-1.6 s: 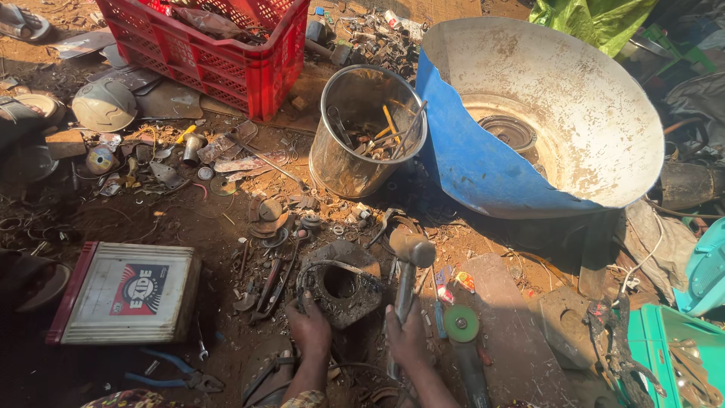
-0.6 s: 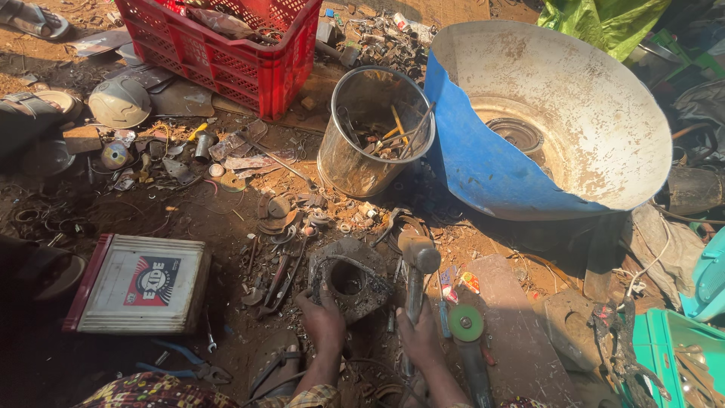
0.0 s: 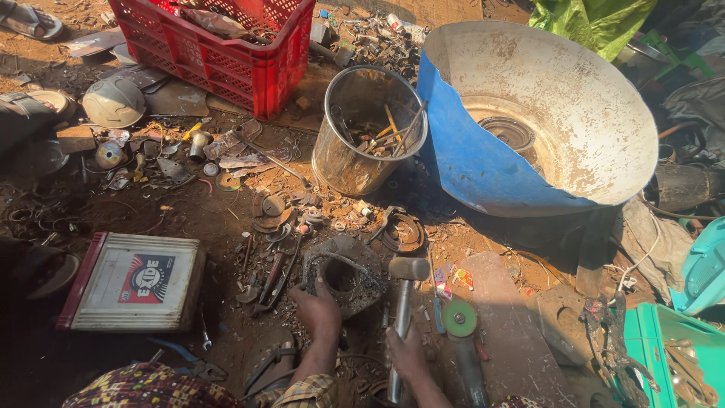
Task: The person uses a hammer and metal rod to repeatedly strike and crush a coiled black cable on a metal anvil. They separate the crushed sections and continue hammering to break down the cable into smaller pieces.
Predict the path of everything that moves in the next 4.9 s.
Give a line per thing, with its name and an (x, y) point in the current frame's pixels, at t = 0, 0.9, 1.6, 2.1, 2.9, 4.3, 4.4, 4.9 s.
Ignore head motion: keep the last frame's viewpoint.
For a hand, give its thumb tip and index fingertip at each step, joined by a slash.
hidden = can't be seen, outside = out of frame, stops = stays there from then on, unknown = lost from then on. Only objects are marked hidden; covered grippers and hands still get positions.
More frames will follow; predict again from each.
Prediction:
sledge hammer with metal handle: (403, 308) (426, 289) (393, 295) (392, 288) (390, 300) (397, 297) (407, 278) (390, 287)
curved black cable piece: (334, 256) (353, 260) (319, 266) (317, 252) (314, 259) (346, 292) stops
left hand: (318, 279)/(303, 284) (351, 287)/(342, 273) (323, 279)/(311, 279) (331, 274)/(317, 269) (320, 261)/(304, 261) (340, 282)/(329, 278) (338, 281)/(329, 276) (336, 280)/(320, 272)
right hand: (388, 324)/(396, 313) (406, 310)/(414, 309) (379, 318)/(386, 309) (380, 315)/(389, 300) (379, 324)/(384, 317) (384, 318)/(390, 311) (391, 301)/(397, 298) (378, 313)/(385, 305)

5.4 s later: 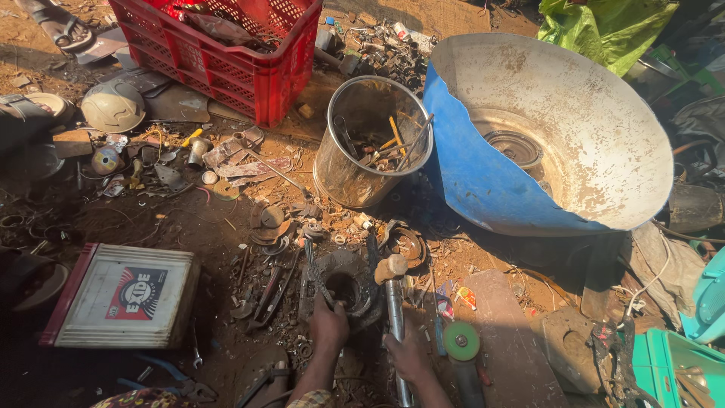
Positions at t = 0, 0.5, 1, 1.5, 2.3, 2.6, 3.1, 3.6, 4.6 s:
sledge hammer with metal handle: (395, 308) (430, 293) (489, 254) (409, 291) (434, 260) (628, 217) (453, 250) (411, 283) (418, 286)
left hand: (339, 298)/(329, 290) (336, 300)/(324, 291) (337, 304)/(323, 298) (332, 303)/(321, 298) (331, 299)/(321, 291) (333, 303)/(321, 296) (327, 300)/(312, 286) (329, 301)/(322, 294) (327, 307)/(318, 295)
right hand: (382, 332)/(388, 319) (404, 305)/(410, 304) (443, 280)/(450, 280) (394, 315)/(399, 316) (413, 293)/(417, 293) (503, 218)/(519, 221) (423, 287)/(429, 283) (390, 294)/(404, 288) (397, 324)/(403, 327)

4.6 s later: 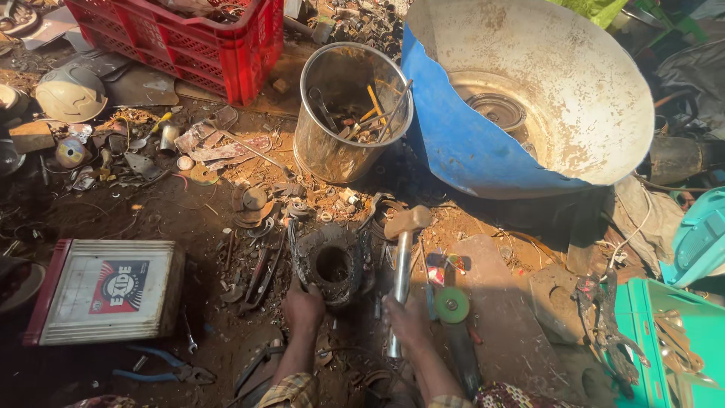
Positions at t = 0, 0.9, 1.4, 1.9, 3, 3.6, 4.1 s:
sledge hammer with metal handle: (402, 263) (424, 226) (385, 290) (631, 188) (387, 310) (468, 281) (502, 217)
right hand: (384, 302)/(390, 305) (403, 274)/(407, 280) (374, 323)/(379, 304) (483, 223)/(495, 228) (377, 328)/(386, 314) (413, 293)/(424, 288) (441, 270)/(452, 265)

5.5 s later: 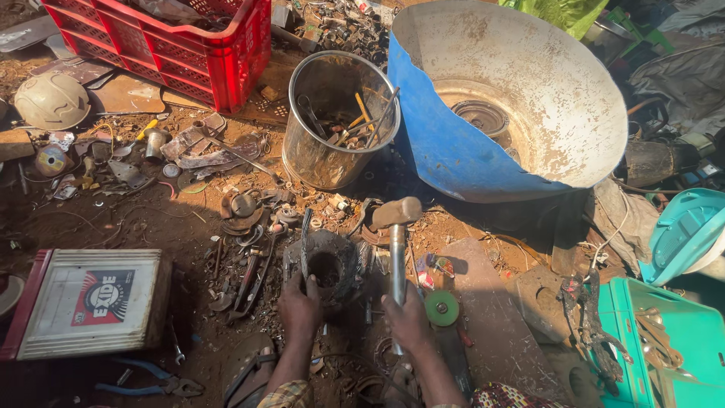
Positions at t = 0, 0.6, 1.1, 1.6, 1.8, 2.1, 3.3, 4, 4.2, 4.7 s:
sledge hammer with metal handle: (398, 258) (386, 291) (372, 333) (366, 344) stops
curved black cable piece: (332, 308) (331, 304) (331, 311) (340, 290) (328, 295) (313, 299) (357, 309) (360, 284) (342, 280) (365, 259)
left hand: (311, 277)/(298, 272) (307, 276)/(297, 268) (314, 259)/(319, 264) (326, 258)/(344, 273) (323, 252)/(338, 270) (304, 262)/(316, 277) (375, 276)/(368, 281) (409, 327)/(407, 285) (410, 319)/(412, 299) (412, 331)/(409, 297)
right hand: (386, 296)/(392, 289) (375, 330)/(387, 318) (369, 335)/(379, 331) (467, 307)/(453, 292) (472, 344)/(455, 313) (465, 319)/(457, 281) (440, 333)/(436, 319) (452, 330)/(448, 312) (462, 352)/(450, 328) (438, 354)/(437, 293)

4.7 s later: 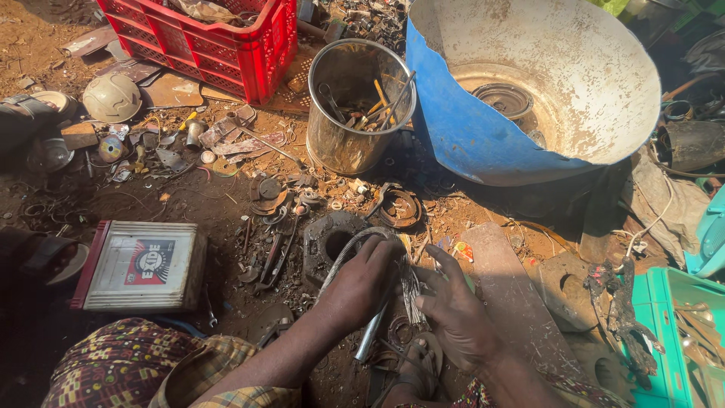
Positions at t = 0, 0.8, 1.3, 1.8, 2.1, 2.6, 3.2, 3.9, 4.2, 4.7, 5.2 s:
curved black cable piece: (374, 232) (373, 215) (371, 237) (607, 93) (477, 98) (477, 98) (477, 98) hidden hidden hidden hidden
tangled bundle of burnt black cables: (615, 315) (615, 315) (615, 315) (615, 315) (615, 315) (584, 307) (588, 247) (442, 222) (428, 227) (431, 233) (430, 241)
left hand: (399, 279)/(397, 249) (397, 268)/(394, 275) (386, 262)/(383, 272) (376, 270)/(368, 249) (354, 285)/(345, 269) (338, 315)/(338, 294) (448, 303)/(422, 260) (399, 283)/(396, 261) (387, 290)/(389, 281) (387, 302)/(401, 281) (405, 298)/(383, 279)
right hand: (421, 298)/(427, 249) (413, 298)/(405, 274) (427, 278)/(416, 265) outside (648, 330)/(679, 330) (602, 332)/(616, 341) (653, 258)/(640, 269) (486, 237)/(477, 255) (476, 244)/(456, 260) (522, 228)/(500, 227) (521, 231)/(502, 223)

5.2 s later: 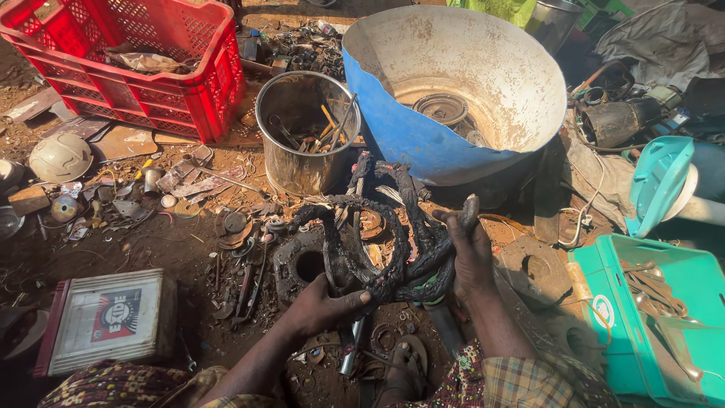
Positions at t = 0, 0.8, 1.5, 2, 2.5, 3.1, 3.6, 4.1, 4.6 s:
tangled bundle of burnt black cables: (385, 240) (385, 235) (447, 147) (367, 204) (335, 248) (350, 215) (429, 141) (427, 126) (391, 144)
left hand: (366, 296)/(349, 284) (375, 302)/(334, 278) (271, 234)/(243, 213) (148, 189)/(129, 178) (161, 196)/(143, 187) (165, 187)/(147, 175) (166, 184)/(144, 170) (175, 183)/(154, 168) (182, 180)/(162, 167)
right hand: (459, 217)/(444, 212) (438, 233)/(431, 235) (519, 208)/(550, 190) (402, 239)/(418, 233) (359, 261)/(376, 247) (384, 252)/(402, 244) (435, 218)/(462, 214) (458, 198)/(489, 195) (436, 205)/(452, 198)

